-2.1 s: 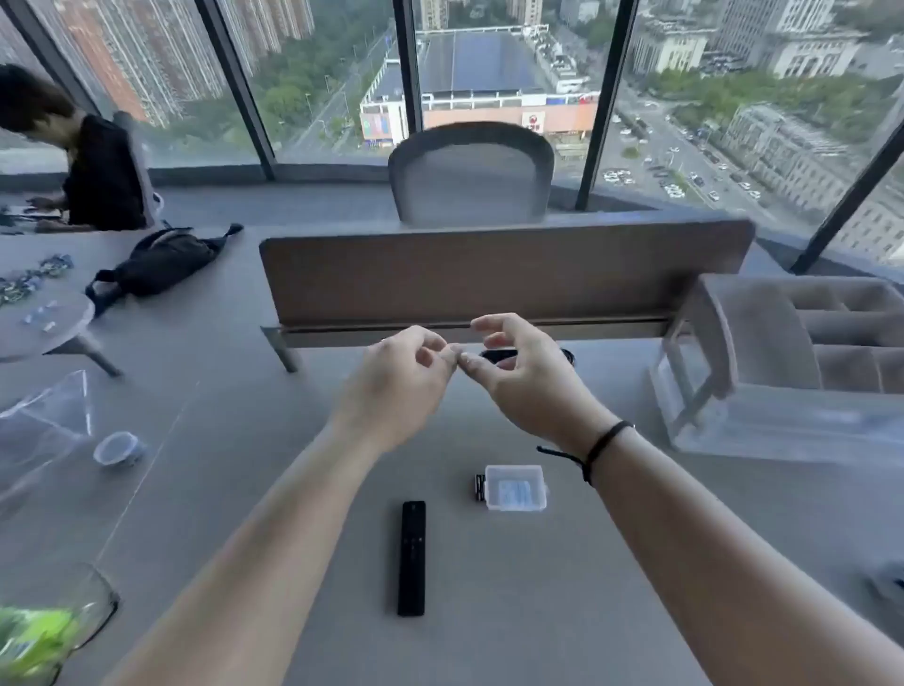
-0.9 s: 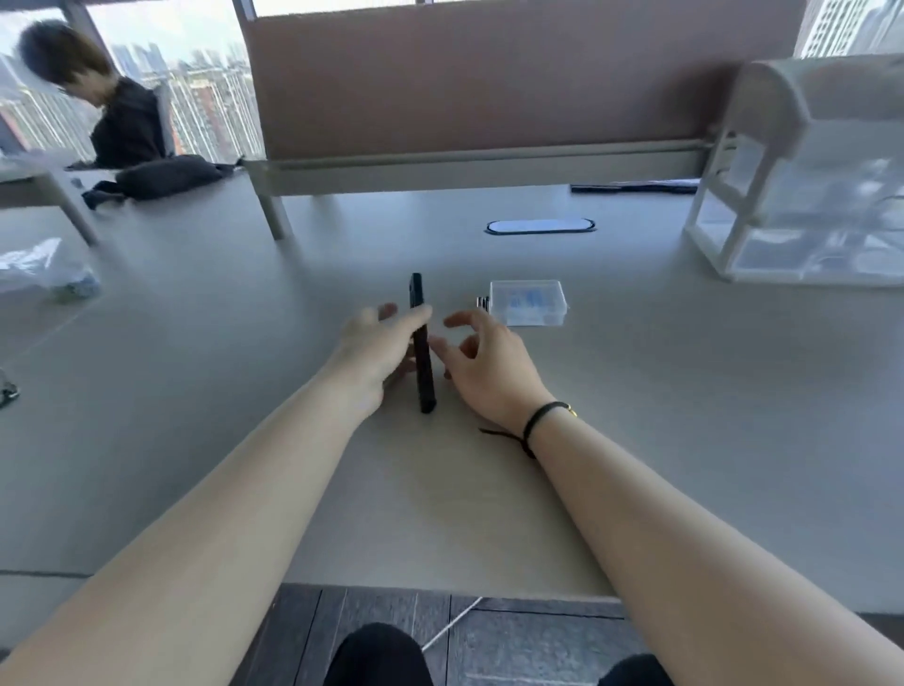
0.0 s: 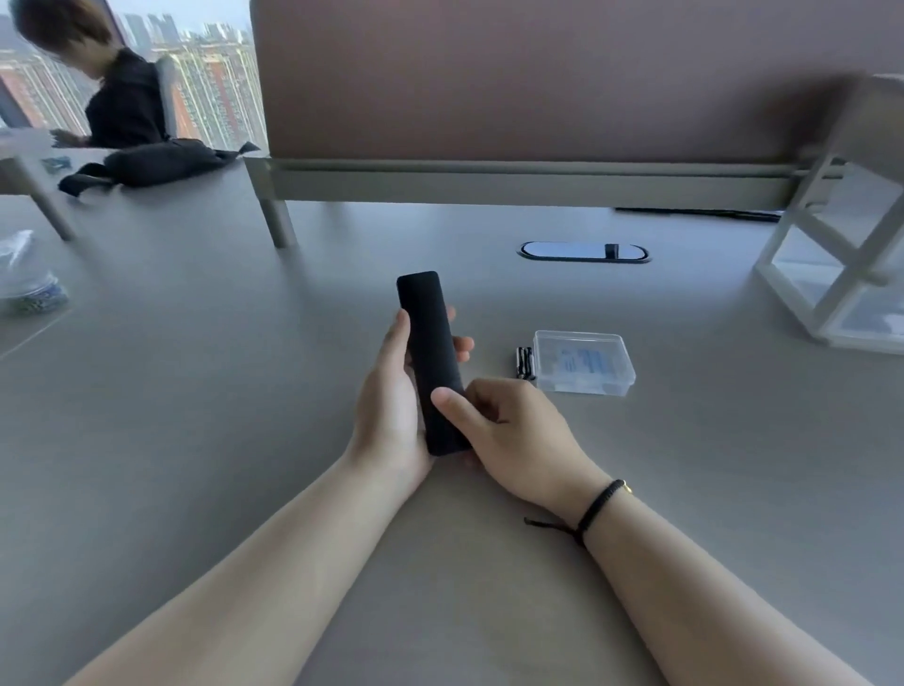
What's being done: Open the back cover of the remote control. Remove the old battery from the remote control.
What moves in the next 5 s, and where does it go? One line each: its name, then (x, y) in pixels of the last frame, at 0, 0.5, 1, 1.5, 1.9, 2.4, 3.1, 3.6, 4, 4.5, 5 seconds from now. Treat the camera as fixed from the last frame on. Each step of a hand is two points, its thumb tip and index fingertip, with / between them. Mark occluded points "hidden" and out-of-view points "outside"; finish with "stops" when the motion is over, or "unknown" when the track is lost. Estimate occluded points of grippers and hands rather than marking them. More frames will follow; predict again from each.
black remote control: (432, 362) (486, 363) (471, 363) (410, 346) (415, 350) (426, 328) (463, 348) (463, 343) (443, 344) (428, 344) (363, 343)
black battery cover: (445, 423) (477, 429) (468, 433) (439, 392) (435, 404) (450, 393) (467, 409) (465, 407) (462, 410) (460, 396) (470, 401)
left hand: (408, 313)/(458, 317) (466, 335)/(523, 381) (465, 342)/(511, 384) (425, 333)/(447, 355) (444, 348)/(448, 361) (446, 326)/(477, 342) (472, 343)/(496, 393) (478, 346)/(498, 383) (470, 359)/(487, 379) (435, 323)/(482, 371) (383, 329)/(402, 354)
right hand: (440, 387)/(476, 429) (471, 379)/(464, 433) (454, 383)/(452, 432) (462, 385)/(465, 445) (449, 395)/(466, 462) (464, 374)/(475, 451) (468, 372)/(484, 448) (463, 375)/(468, 451) (462, 387)/(449, 409) (462, 391)/(461, 377) (479, 394)/(482, 392)

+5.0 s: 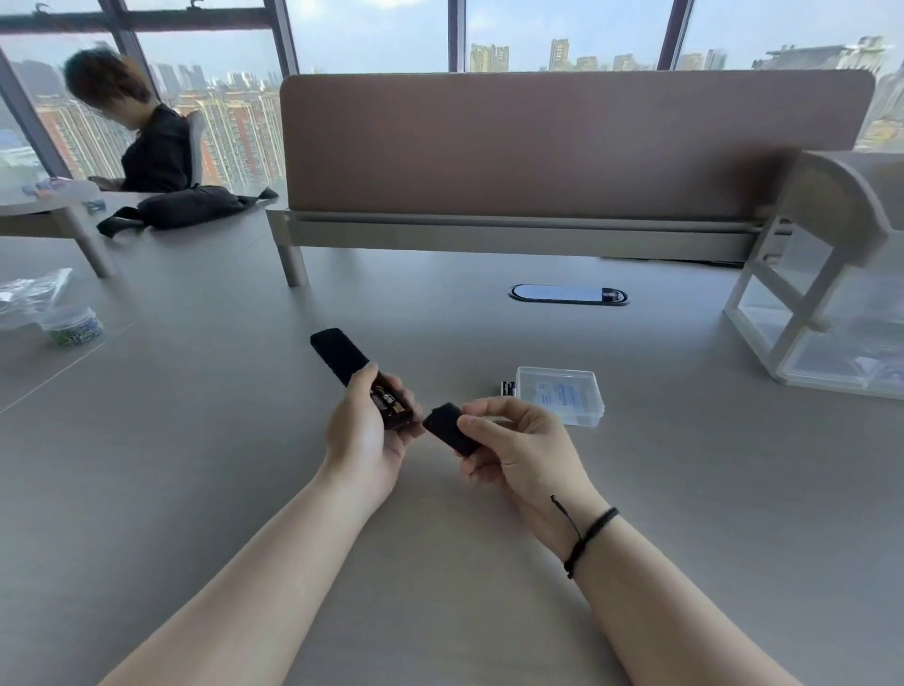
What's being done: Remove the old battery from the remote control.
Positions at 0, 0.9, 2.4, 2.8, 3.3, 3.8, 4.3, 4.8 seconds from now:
black remote control: (362, 378) (407, 373) (446, 398) (449, 400) (449, 399) (450, 401) (439, 392) (379, 377)
black and gold battery: (387, 407) (398, 420) (433, 446) (435, 445) (436, 444) (438, 446) (450, 429) (474, 491)
black and gold battery: (397, 403) (414, 422) hidden hidden hidden hidden (442, 453) (394, 417)
left hand: (380, 364)/(396, 386) (400, 354)/(446, 390) (441, 377)/(467, 421) (440, 380)/(469, 433) (443, 379)/(468, 429) (441, 380)/(470, 430) (430, 371)/(465, 422) (366, 356)/(408, 389)
right hand: (461, 422)/(464, 421) (454, 446)/(432, 448) (434, 469)/(434, 429) (429, 460)/(441, 436) (432, 449)/(443, 435) (432, 447)/(445, 438) (455, 422)/(474, 415) (464, 466)/(479, 474)

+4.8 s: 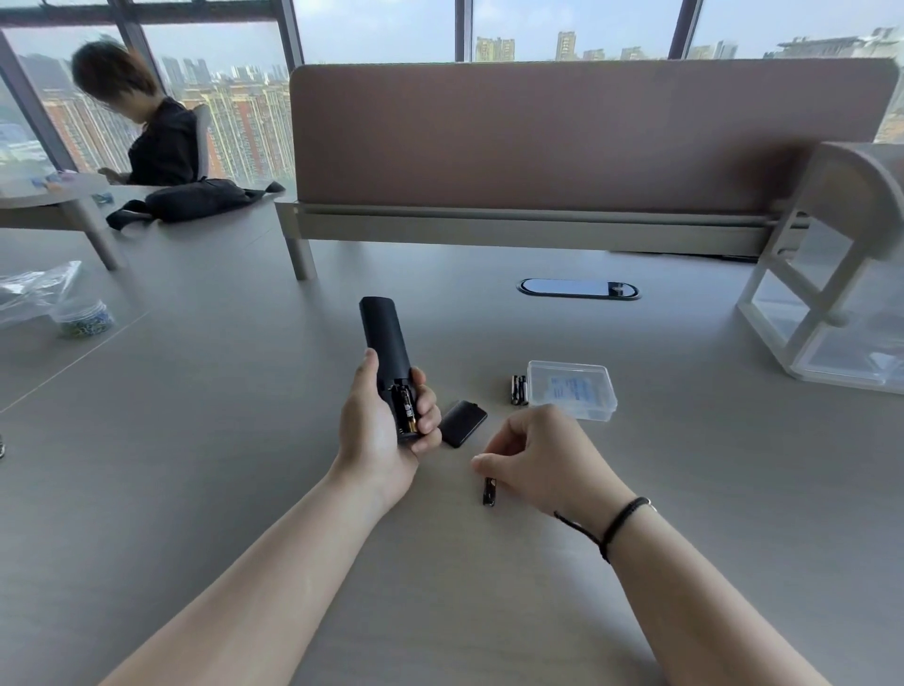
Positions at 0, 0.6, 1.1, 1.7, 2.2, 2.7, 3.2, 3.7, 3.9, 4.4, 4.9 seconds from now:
black remote control: (391, 371) (417, 374) (436, 379) (440, 386) (444, 388) (449, 388) (453, 390) (457, 392) (459, 392) (450, 395) (445, 389)
black and gold battery: (407, 410) (427, 416) (442, 424) (443, 429) (445, 432) (448, 433) (450, 442) (456, 446) (455, 446) (449, 437) (447, 429)
left hand: (379, 349)/(421, 382) (404, 353)/(448, 391) (424, 357)/(460, 388) (427, 360)/(464, 394) (433, 365)/(467, 398) (438, 365)/(472, 396) (442, 366)/(482, 409) (447, 370)/(491, 414) (447, 370)/(485, 417) (441, 368)/(476, 405) (434, 364)/(470, 404)
right hand: (477, 460)/(492, 468) (467, 422)/(478, 417) (447, 447)/(440, 439) (455, 444)/(453, 450) (459, 446)/(461, 458) (455, 449)/(453, 452) (460, 457)/(448, 434) (472, 459)/(463, 424) (467, 460)/(460, 422) (455, 450)/(460, 453) (466, 450)/(471, 462)

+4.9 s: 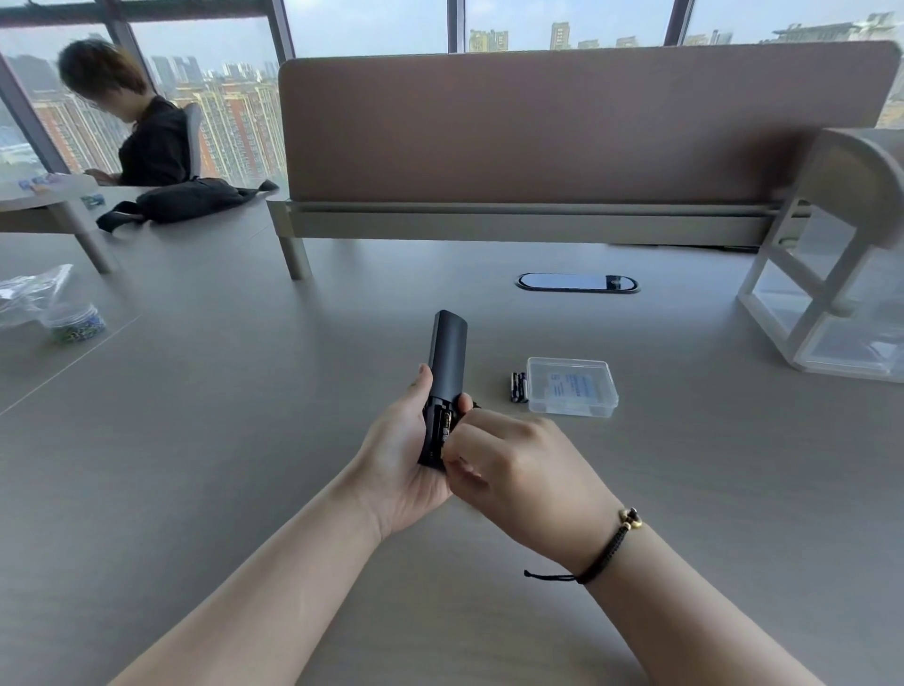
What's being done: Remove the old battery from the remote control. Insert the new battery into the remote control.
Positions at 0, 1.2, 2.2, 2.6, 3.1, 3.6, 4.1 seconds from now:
black remote control: (444, 389) (423, 374) (414, 375) stops
black and gold battery: (446, 430) (500, 381) (506, 487) stops
black and purple battery: (514, 386) (514, 386) (514, 386) (514, 386) (513, 410) (506, 427) (507, 411)
left hand: (431, 363)/(469, 403) (412, 352)/(449, 391) (404, 353)/(440, 391) stops
right hand: (466, 451)/(471, 464) (517, 374)/(527, 367) (494, 433)/(504, 444) (508, 414)/(504, 381) (513, 413)/(520, 419) (514, 420)/(525, 430) (516, 413)/(499, 397)

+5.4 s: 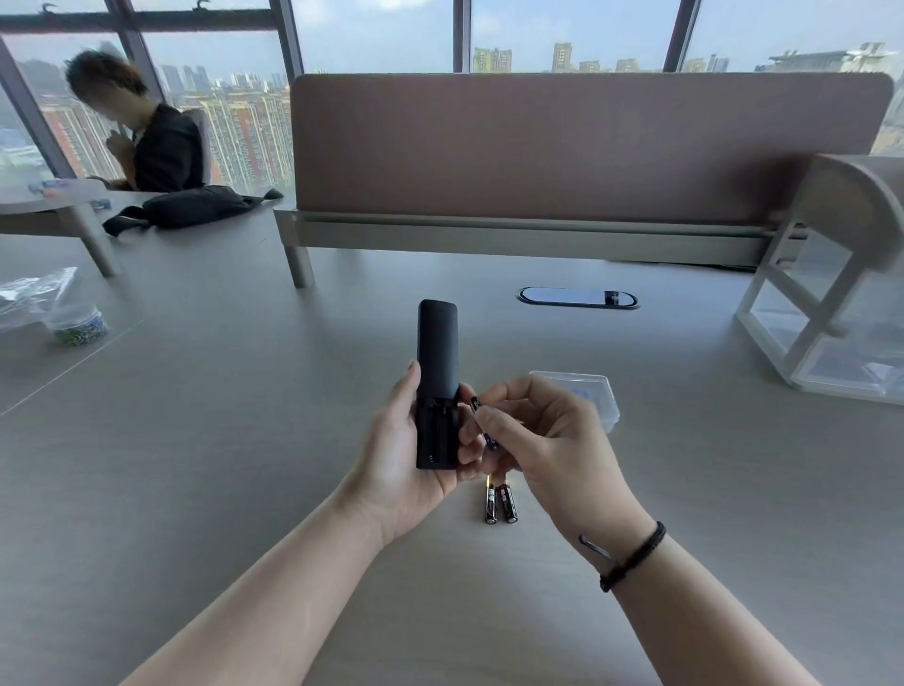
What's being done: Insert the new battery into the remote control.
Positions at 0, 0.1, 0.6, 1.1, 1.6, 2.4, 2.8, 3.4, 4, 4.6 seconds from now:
black remote control: (438, 385) (436, 383) (451, 389) (431, 387) (454, 396) (421, 384) (420, 383) (423, 384) (427, 386) (440, 389)
black and purple battery: (483, 421) (471, 427) (461, 432) (441, 430) (457, 441) (430, 428) (428, 427) (433, 428) (435, 429) (446, 435)
black and purple battery: (517, 396) (517, 396) (517, 396) (517, 396) (517, 396) (517, 396) (509, 423) (497, 397) (495, 398) (500, 409)
left hand: (427, 358)/(474, 403) (425, 359)/(473, 401) (431, 369)/(485, 396) (409, 363)/(461, 396) (434, 370)/(486, 416) (406, 360)/(450, 400) (406, 360)/(449, 399) (410, 359)/(453, 400) (413, 361)/(457, 401) (422, 363)/(470, 409)
right hand: (483, 415)/(484, 415) (475, 425)/(476, 424) (461, 436)/(476, 446) (448, 457)/(435, 438) (450, 448)/(499, 444) (516, 417)/(516, 397) (501, 419)/(526, 428) (504, 395)/(508, 404) (512, 393)/(515, 396) (511, 390)/(512, 393)

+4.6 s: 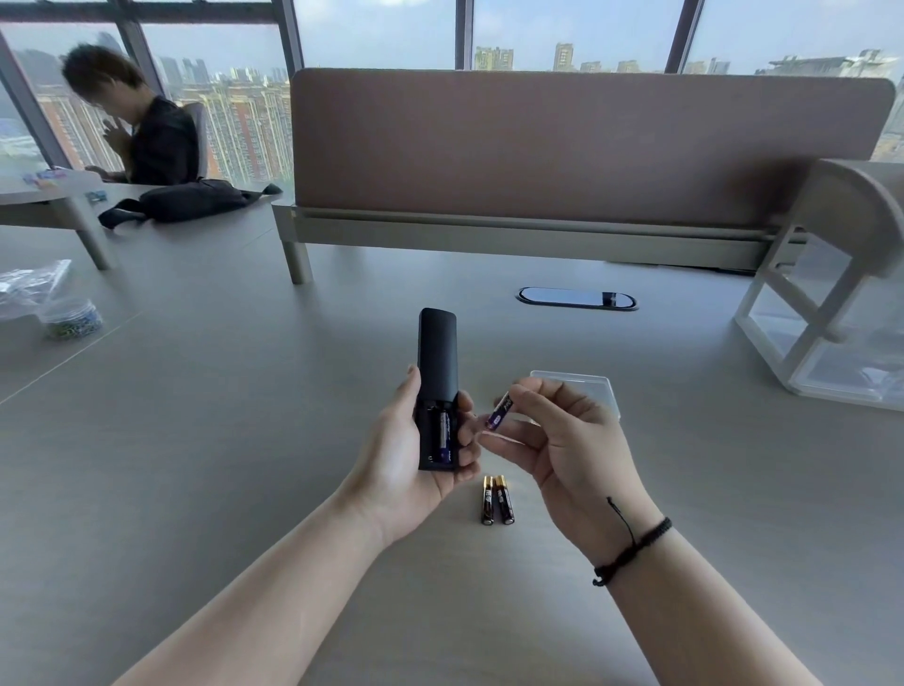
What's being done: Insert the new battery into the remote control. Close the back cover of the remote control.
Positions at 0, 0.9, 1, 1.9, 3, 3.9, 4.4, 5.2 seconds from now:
black remote control: (438, 389) (453, 390) (459, 394) (437, 390) (399, 373) (426, 396) (431, 390) (433, 391)
black battery cover: hidden hidden hidden hidden (466, 433) (429, 440) stops
black and purple battery: (444, 436) (457, 441) hidden hidden (417, 416) hidden hidden hidden
black and purple battery: (500, 410) (451, 434) (454, 439) (432, 435) (404, 420) hidden hidden hidden
left hand: (421, 363)/(468, 410) (440, 366)/(483, 414) (441, 370)/(490, 413) (414, 364)/(471, 401) (428, 373)/(437, 378) (413, 360)/(463, 395) (419, 358)/(479, 398) (424, 355)/(465, 399)
right hand: (510, 391)/(511, 394) (450, 434)/(468, 445) (448, 437)/(472, 436) (439, 446)/(424, 402) (449, 447)/(468, 424) (435, 474)/(439, 430) (439, 474)/(438, 433) (425, 475)/(424, 421)

